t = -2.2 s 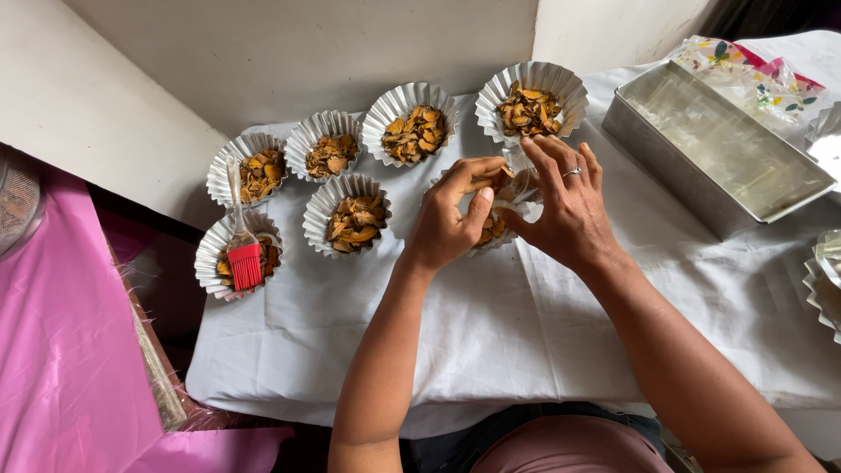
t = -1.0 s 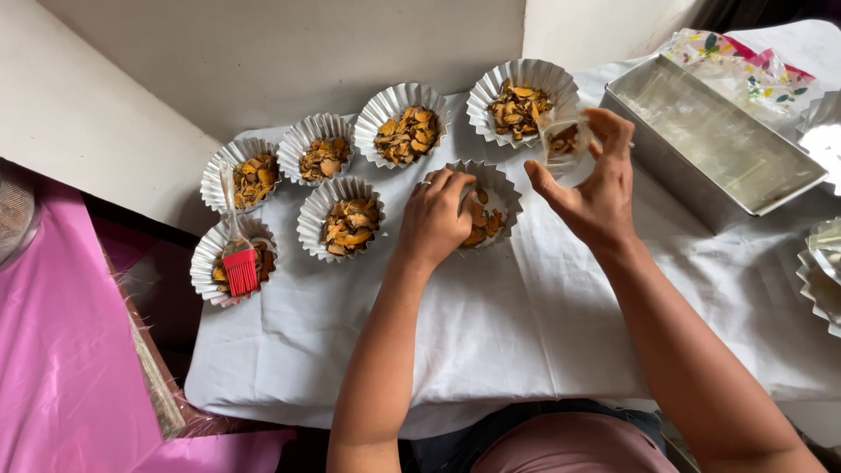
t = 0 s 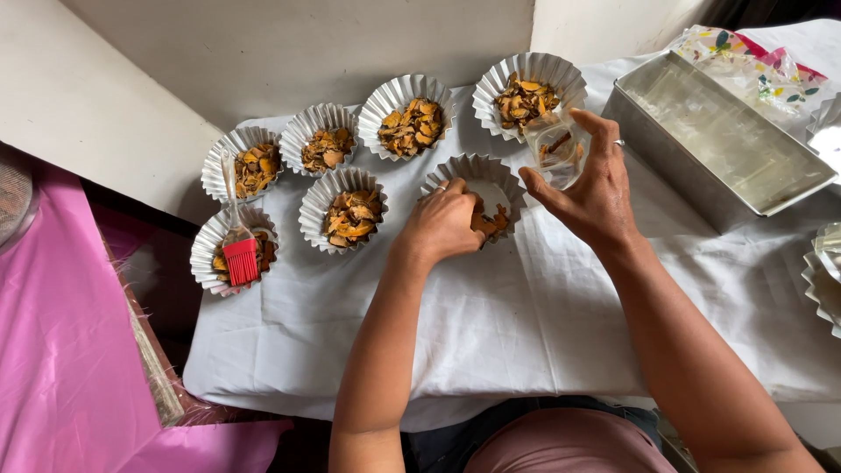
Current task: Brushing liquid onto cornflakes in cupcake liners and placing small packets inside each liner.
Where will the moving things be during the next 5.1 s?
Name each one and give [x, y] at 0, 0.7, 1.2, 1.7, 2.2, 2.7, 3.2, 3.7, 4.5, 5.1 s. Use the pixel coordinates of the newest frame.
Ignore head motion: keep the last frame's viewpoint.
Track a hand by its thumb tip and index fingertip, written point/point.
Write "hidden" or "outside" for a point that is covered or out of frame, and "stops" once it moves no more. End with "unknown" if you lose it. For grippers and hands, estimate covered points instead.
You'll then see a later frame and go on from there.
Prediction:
small clear plastic bag: [556, 147] [540, 164] [517, 181] [521, 183] [523, 184] [511, 191] [506, 151] [519, 155] [514, 161] [519, 145]
left hand: [473, 236]/[472, 216] [474, 198]/[480, 193] [494, 179]/[481, 143] [497, 172]/[493, 149] [497, 173]/[494, 170] [492, 180]/[495, 183] [462, 158]/[464, 150] [472, 161]/[470, 151] [473, 168]/[471, 180] [487, 169]/[484, 148]
right hand: [522, 175]/[576, 113] [526, 201]/[541, 123] [506, 215]/[514, 140] [498, 216]/[518, 141] [493, 212]/[521, 141] [489, 219]/[502, 151] [555, 142]/[568, 131] [567, 142]/[570, 147] [567, 140]/[570, 148] [574, 138]/[570, 144]

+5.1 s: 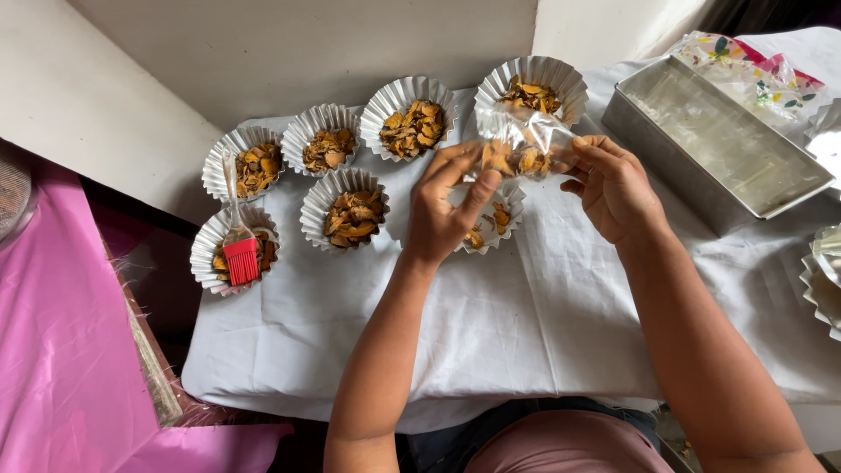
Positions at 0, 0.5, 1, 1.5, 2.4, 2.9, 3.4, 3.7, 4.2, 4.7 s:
small clear plastic bag: [523, 146] [521, 145] [527, 146] [532, 141] [552, 151] [545, 153] [540, 160] [536, 162] [529, 174] [529, 180]
left hand: [493, 169]/[489, 148] [490, 170]/[482, 146] [494, 168]/[491, 156] [498, 173]/[501, 158] [490, 218]/[501, 224] [465, 241]/[479, 220] [481, 233]/[493, 209] [492, 228]/[494, 217] [488, 185]/[479, 166] [496, 169]/[499, 160]
right hand: [577, 139]/[573, 145] [575, 139]/[573, 145] [590, 142]/[580, 148] [581, 139]/[579, 139] [528, 186]/[571, 118] [522, 192]/[558, 123] [522, 199]/[552, 126] [522, 201]/[548, 129] [515, 211]/[532, 136] [503, 215]/[529, 140]

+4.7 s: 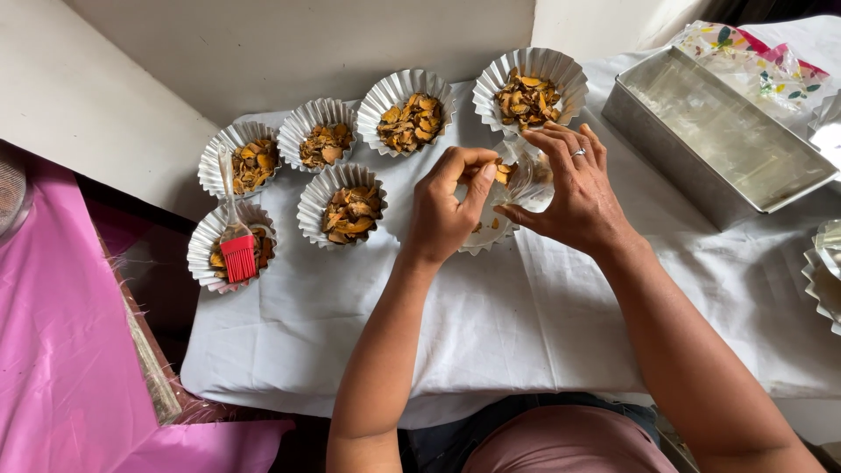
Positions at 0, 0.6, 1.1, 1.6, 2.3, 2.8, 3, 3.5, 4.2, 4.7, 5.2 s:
small clear plastic bag: [527, 176] [550, 141] [553, 140] [550, 143] [546, 146] [520, 177] [536, 158] [536, 155] [518, 176] [528, 160] [527, 162]
left hand: [493, 166]/[496, 157] [474, 165]/[480, 152] [465, 226]/[470, 228] [473, 220]/[483, 224] [472, 212]/[480, 212] [490, 158]/[497, 138] [470, 169]/[474, 162] [471, 222]/[473, 227] [483, 159]/[490, 156] [481, 222]/[473, 227] [478, 232]/[470, 237]
right hand: [501, 212]/[527, 135] [515, 177]/[569, 116] [522, 175]/[574, 117] [520, 177]/[571, 120] [520, 181]/[564, 117] [510, 211]/[528, 139] [517, 196]/[552, 125] [516, 192]/[554, 122] [510, 208]/[528, 137] [515, 200]/[544, 125] [514, 201]/[542, 127]

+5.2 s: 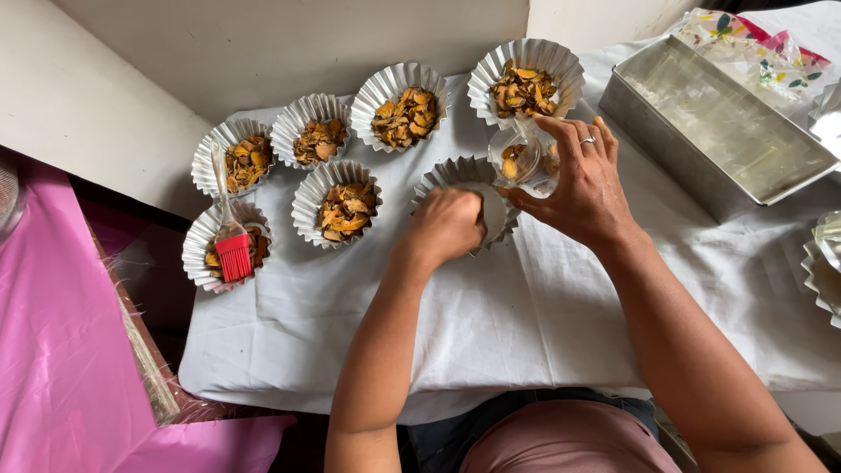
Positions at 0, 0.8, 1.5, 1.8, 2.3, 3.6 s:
small clear plastic bag: [523, 155] [531, 184] [532, 199] [538, 203] [527, 203] [521, 207]
left hand: [475, 227]/[467, 232] [499, 187]/[501, 165] [512, 197]/[513, 180] [513, 207]/[517, 193] [504, 199]/[503, 199] [497, 183]/[489, 197]
right hand: [510, 195]/[538, 120] [542, 152]/[541, 143] [539, 155]/[536, 154] [539, 159]/[536, 160] [524, 176]/[518, 180] [526, 169]/[523, 184]

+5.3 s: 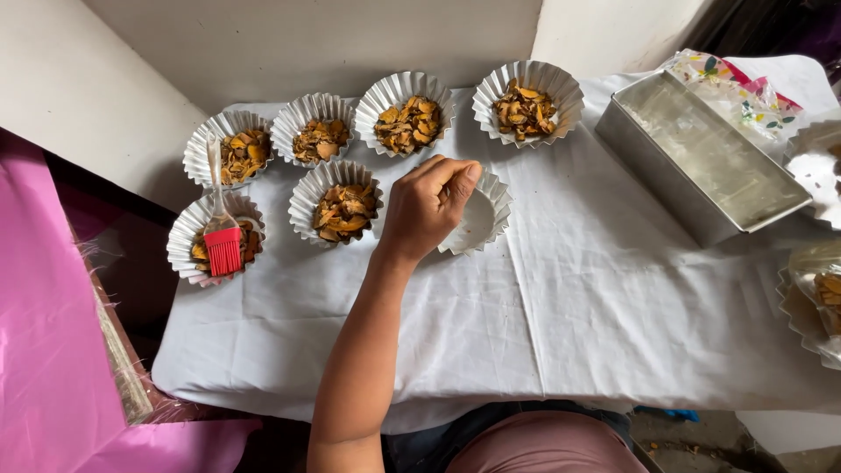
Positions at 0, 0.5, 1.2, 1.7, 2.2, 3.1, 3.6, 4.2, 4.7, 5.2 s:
fluted metal cupcake mold: [463, 209] [463, 209] [447, 203] [534, 194] [542, 195] [569, 175] stops
fluted metal cupcake mold with dried slices: [335, 204] [335, 204] [335, 204] [335, 204] [331, 202] [467, 198] stops
red silicone brush with clear handle: [219, 218] [219, 218] [219, 218] [219, 218] [219, 218] [219, 218] [219, 218] [208, 194] [130, 180] [261, 157]
left hand: [476, 167]/[479, 168] [477, 167]/[480, 160] [446, 244]/[460, 258] [547, 230]/[559, 258] [381, 225]/[366, 207] [520, 240]/[501, 222] [227, 183]/[206, 196] [216, 207]/[204, 206] [133, 200]/[133, 190] [260, 141]/[251, 145]

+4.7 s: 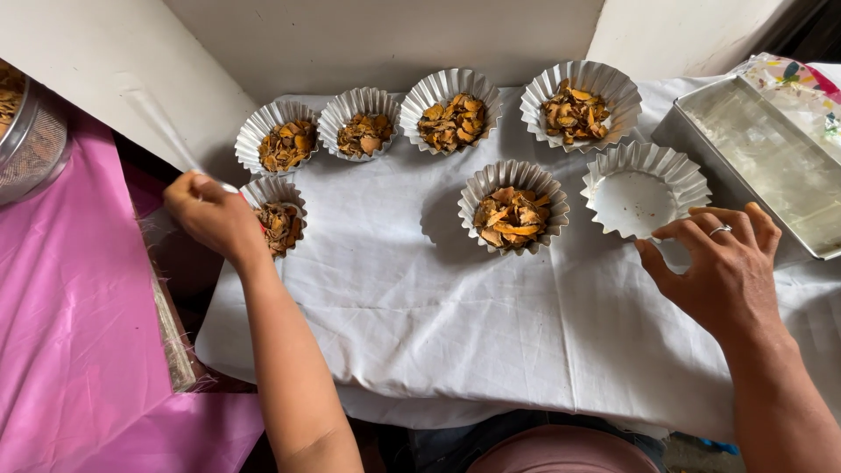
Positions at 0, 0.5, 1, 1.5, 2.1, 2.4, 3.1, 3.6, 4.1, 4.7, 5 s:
fluted metal cupcake mold with dried slices: [514, 208] [514, 208] [538, 201] stops
red silicone brush with clear handle: [197, 168] [320, 154] [414, 165] [424, 168] [486, 211] [500, 214] [467, 203] [455, 208] [471, 223] [507, 227] [494, 232]
dried orange-brown slice: hidden hidden hidden hidden [551, 188] [562, 193] [637, 201] hidden hidden hidden hidden
left hand: [196, 186]/[196, 176] [318, 136]/[307, 139] [435, 157]/[412, 158] [454, 165]/[426, 169] [514, 199]/[506, 189] [531, 200]/[524, 192] [496, 185]/[490, 173] [485, 187]/[474, 172] [505, 204]/[496, 196] [535, 213]/[529, 208] [532, 216]/[521, 207]
right hand: [639, 245]/[662, 241] [528, 268]/[536, 247] [565, 208]/[568, 204] [557, 204]/[555, 192] [554, 198]/[559, 183] [564, 194]/[567, 177] [550, 201]/[540, 197] [551, 209]/[550, 193] [555, 200]/[554, 185] stops

